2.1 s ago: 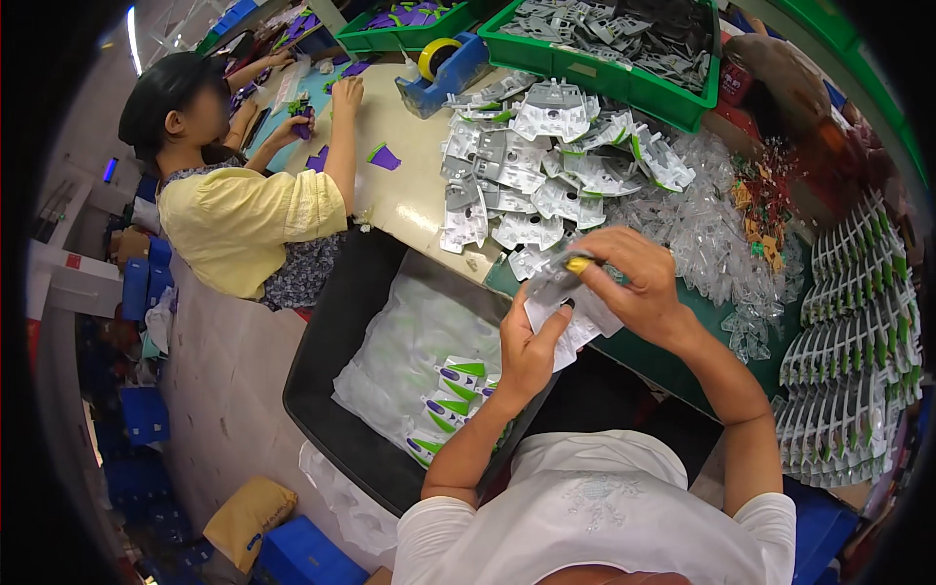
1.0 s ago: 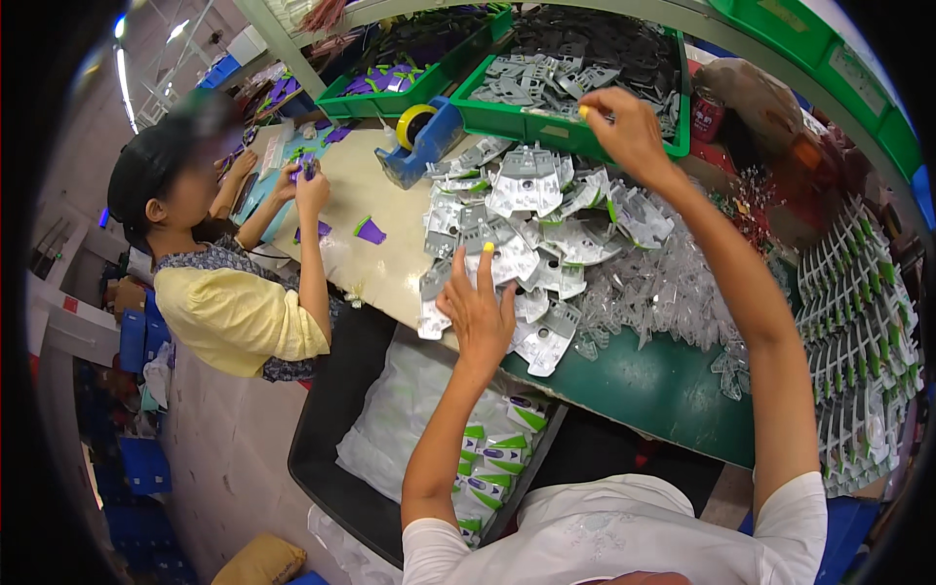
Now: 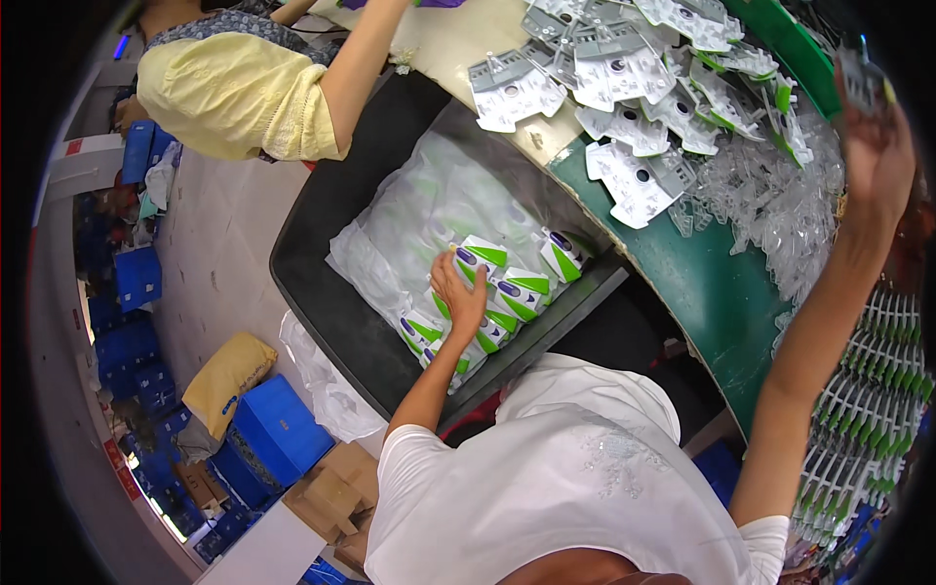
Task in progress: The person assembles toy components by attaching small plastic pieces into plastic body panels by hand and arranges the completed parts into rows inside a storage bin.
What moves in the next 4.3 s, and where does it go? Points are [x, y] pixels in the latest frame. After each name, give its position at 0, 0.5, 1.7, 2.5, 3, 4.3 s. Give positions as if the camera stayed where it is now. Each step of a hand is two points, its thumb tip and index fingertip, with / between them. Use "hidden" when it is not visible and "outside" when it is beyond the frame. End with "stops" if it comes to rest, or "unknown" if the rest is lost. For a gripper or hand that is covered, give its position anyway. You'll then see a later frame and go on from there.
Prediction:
white and green body panel: [560, 256] [566, 255] [587, 353] [687, 19] [687, 19] hidden
gray plastic insert: [861, 79] [773, 240] [617, 303] outside outside hidden
left hand: [486, 270]/[456, 251] [567, 259]/[557, 251] [624, 308]/[635, 335] [554, 259]/[577, 261] [478, 277]/[491, 274] [494, 241]/[450, 260]

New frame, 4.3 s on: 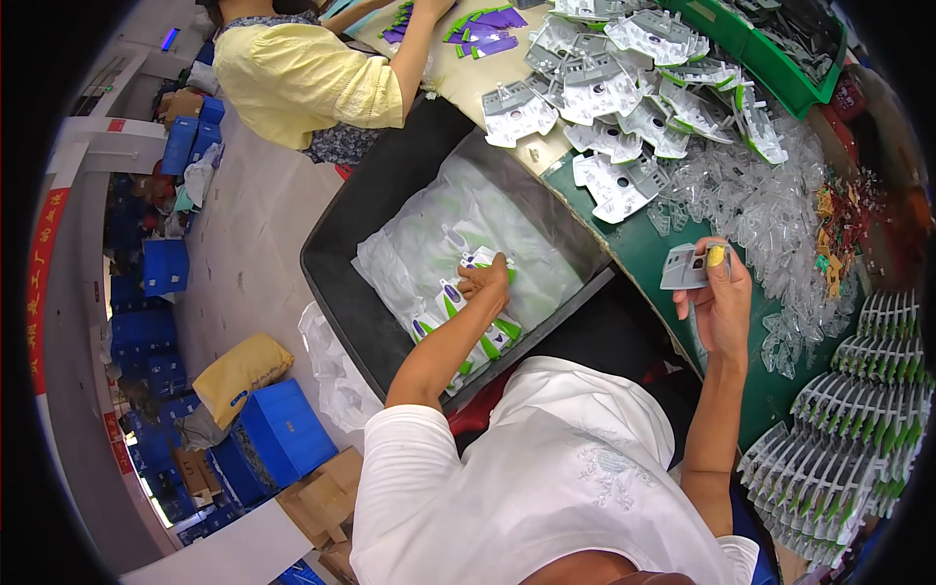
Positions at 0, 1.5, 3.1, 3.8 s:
white and green body panel: [483, 265] [600, 333] [646, 40] [646, 40]
gray plastic insert: [687, 268] [604, 282] outside outside
white and green body panel: hidden [540, 330] [613, 210] [626, 221]
left hand: [505, 257]/[464, 272] [561, 349]/[612, 283] [580, 184]/[598, 170] [597, 179]/[609, 156]
right hand: [711, 253]/[695, 251] [636, 272]/[626, 264] [719, 26]/[705, 11] [663, 176]/[641, 150]

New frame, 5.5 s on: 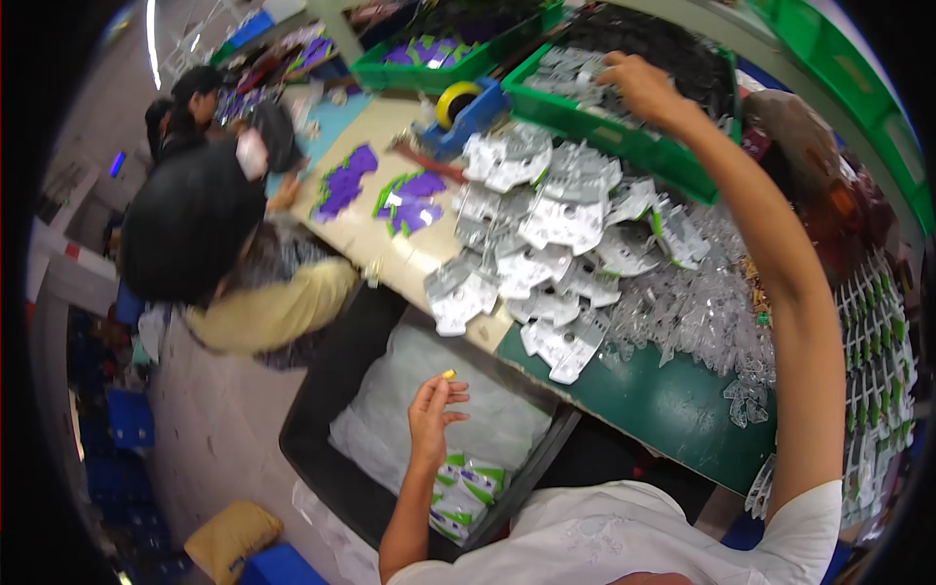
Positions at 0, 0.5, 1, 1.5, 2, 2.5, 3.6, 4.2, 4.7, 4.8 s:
white and green body panel: hidden [444, 454] [432, 463] [469, 472] [465, 465] [535, 447] [617, 208] [635, 176] stops
gray plastic insert: hidden [658, 66] [659, 327] [635, 385] [641, 396] [617, 414] [629, 162] [615, 146] stops
white and green body panel: hidden hidden hidden hidden hidden [517, 472] [556, 453] [543, 427] [577, 362] [576, 352]
gray plastic insert: hidden hidden hidden hidden hidden hidden hidden hidden [647, 120] [585, 200]
left hand: [441, 384]/[452, 378] [444, 475]/[419, 471] [442, 445]/[404, 465] [488, 468]/[451, 480] [484, 464]/[442, 476] [521, 471]/[526, 418] [525, 437]/[564, 407] [515, 406]/[560, 374] [568, 364]/[555, 334] [564, 355]/[549, 320]
right hand: [627, 90]/[600, 78] [691, 74]/[679, 73] [687, 311]/[674, 307] [658, 363]/[655, 356] [661, 377]/[650, 364] [641, 398]/[634, 392] [643, 163]/[650, 150] [671, 91]/[682, 85] [638, 133]/[632, 112] [615, 202]/[592, 170]

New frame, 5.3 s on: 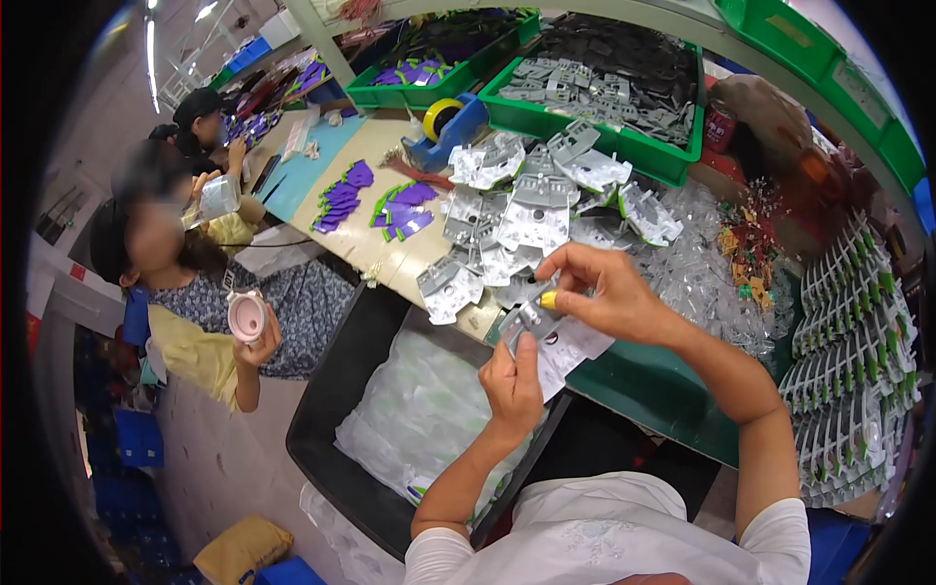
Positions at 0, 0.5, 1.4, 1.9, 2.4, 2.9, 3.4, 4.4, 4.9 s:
white and green body panel: [595, 168] [589, 178] [588, 195] [589, 227] [598, 225] [610, 250] [584, 189] [534, 231] [508, 252]
gray plastic insert: [573, 142] [571, 147] [570, 162] [572, 199] [590, 181] [590, 201] [564, 157] hidden hidden
white and green body panel: [567, 348] [508, 185] [485, 178] [485, 178] [485, 178] [485, 178] [485, 178] hidden hidden
gray plastic insert: [528, 320] [504, 151] [502, 148] [502, 148] [502, 148] [502, 148] [502, 148] hidden hidden
white and green body panel: hidden hidden hidden hidden hidden hidden hidden [427, 486] [406, 485]
gray plastic insert: hidden hidden hidden hidden hidden hidden hidden [633, 293] [560, 402]
left hand: [524, 337]/[529, 327] [483, 152]/[473, 154] [568, 233]/[583, 213] [559, 264]/[574, 241] [549, 268]/[563, 255] [560, 294]/[577, 281] [557, 220]/[561, 205] [427, 486]/[403, 489] [421, 480]/[382, 487]
right hand: [554, 304]/[548, 283] [603, 146]/[610, 144] [596, 166]/[597, 155] [599, 194]/[601, 164] [618, 174]/[606, 164] [612, 191]/[601, 178] [622, 98]/[622, 95] [666, 295]/[663, 282] [583, 395]/[579, 385]

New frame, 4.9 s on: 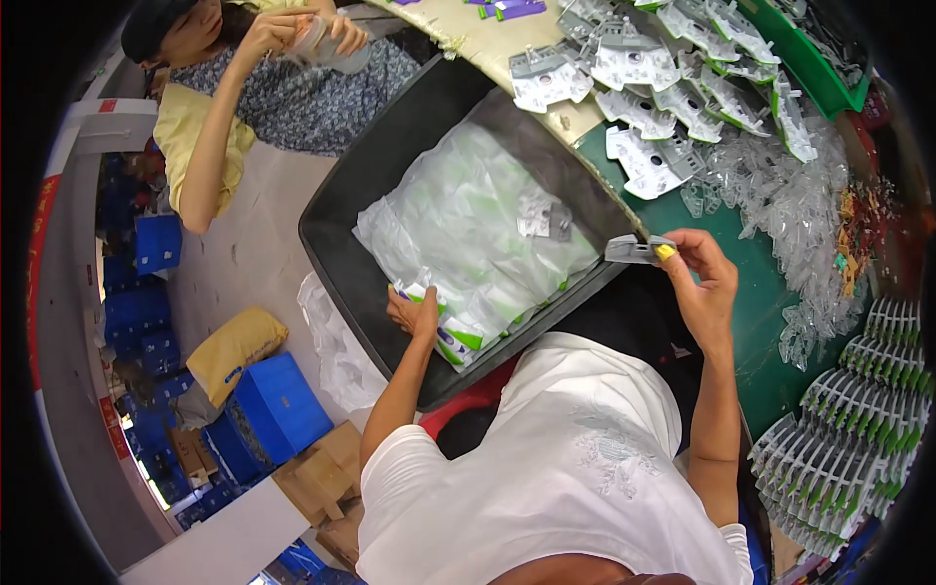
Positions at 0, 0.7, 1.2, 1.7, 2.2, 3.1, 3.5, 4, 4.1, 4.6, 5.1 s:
white and green body panel: [532, 218] [532, 218] [532, 218] [532, 218] [532, 218] [532, 218] [532, 218] [532, 218] [532, 218] [534, 211] [456, 152]
gray plastic insert: [559, 221] [559, 221] [559, 221] [559, 221] [559, 221] [559, 221] [559, 221] [559, 221] [559, 221] [558, 219] [492, 150]
white and green body panel: [415, 292] [435, 316] [638, 321] [808, 173] [816, 161] stops
gray plastic insert: [636, 250] [648, 275] [645, 272] [825, 139] [821, 135] [821, 135] [821, 135] [821, 135] [821, 135] hidden hidden
white and green body panel: [458, 342] [446, 333] [600, 322] [616, 294] [649, 277] [695, 270] [720, 284] [751, 40] [738, 17] stops
gray plastic insert: hidden hidden hidden hidden hidden [768, 248] [722, 253] [741, 15] hidden hidden hidden
left hand: [433, 291]/[389, 290] [455, 313]/[418, 305] [620, 329]/[656, 248] [613, 259]/[646, 241] [639, 248]/[658, 256] [704, 264]/[704, 233] [722, 285]/[719, 251] outside/[732, 32] [708, 53]/[697, 49] [536, 225]/[513, 201] [455, 173]/[441, 153]
right hand: [664, 254]/[665, 241] [675, 271]/[673, 262] [677, 269]/[676, 260] [843, 160]/[846, 154] [800, 38]/[802, 32] [795, 272]/[792, 251] [754, 257]/[751, 245] [765, 250]/[755, 233] [758, 254]/[750, 239] [719, 274]/[711, 266] [716, 283]/[712, 274]

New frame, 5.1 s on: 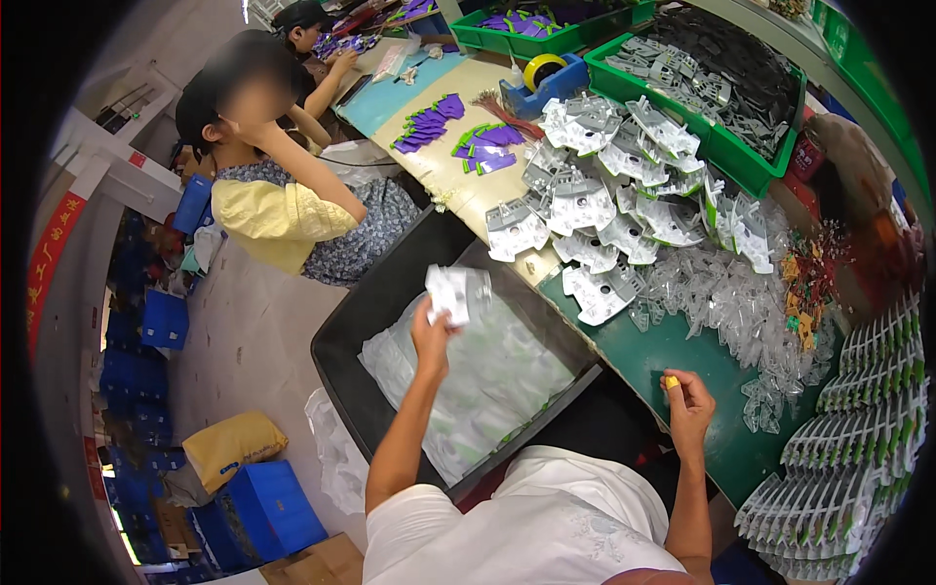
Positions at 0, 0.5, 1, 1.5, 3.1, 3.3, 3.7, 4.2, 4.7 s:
white and green body panel: [446, 295] [499, 215] stops
gray plastic insert: [475, 294] [531, 215] stops
translucent white plastic sheet: [468, 373] [468, 373] [458, 362] [465, 363] [380, 456] [380, 443] [337, 453] [337, 453] hidden
white and green body panel: hidden hidden hidden hidden [439, 463] [439, 463] [454, 460] [435, 416] [438, 422]
left hand: [447, 312]/[436, 294] [462, 237]/[442, 224] [458, 356]/[447, 349] [482, 369]/[438, 360] [432, 453]/[434, 440] [404, 441]/[406, 439] [459, 441]/[451, 440] [446, 406]/[408, 416] [442, 422]/[408, 425]
right hand: [672, 381]/[668, 374] [671, 384]/[668, 376] [668, 382]/[664, 373] [675, 376]/[672, 366] [511, 442]/[502, 451] [532, 435]/[525, 443] [532, 439]/[523, 447] [578, 424]/[567, 430] [688, 205]/[686, 203]

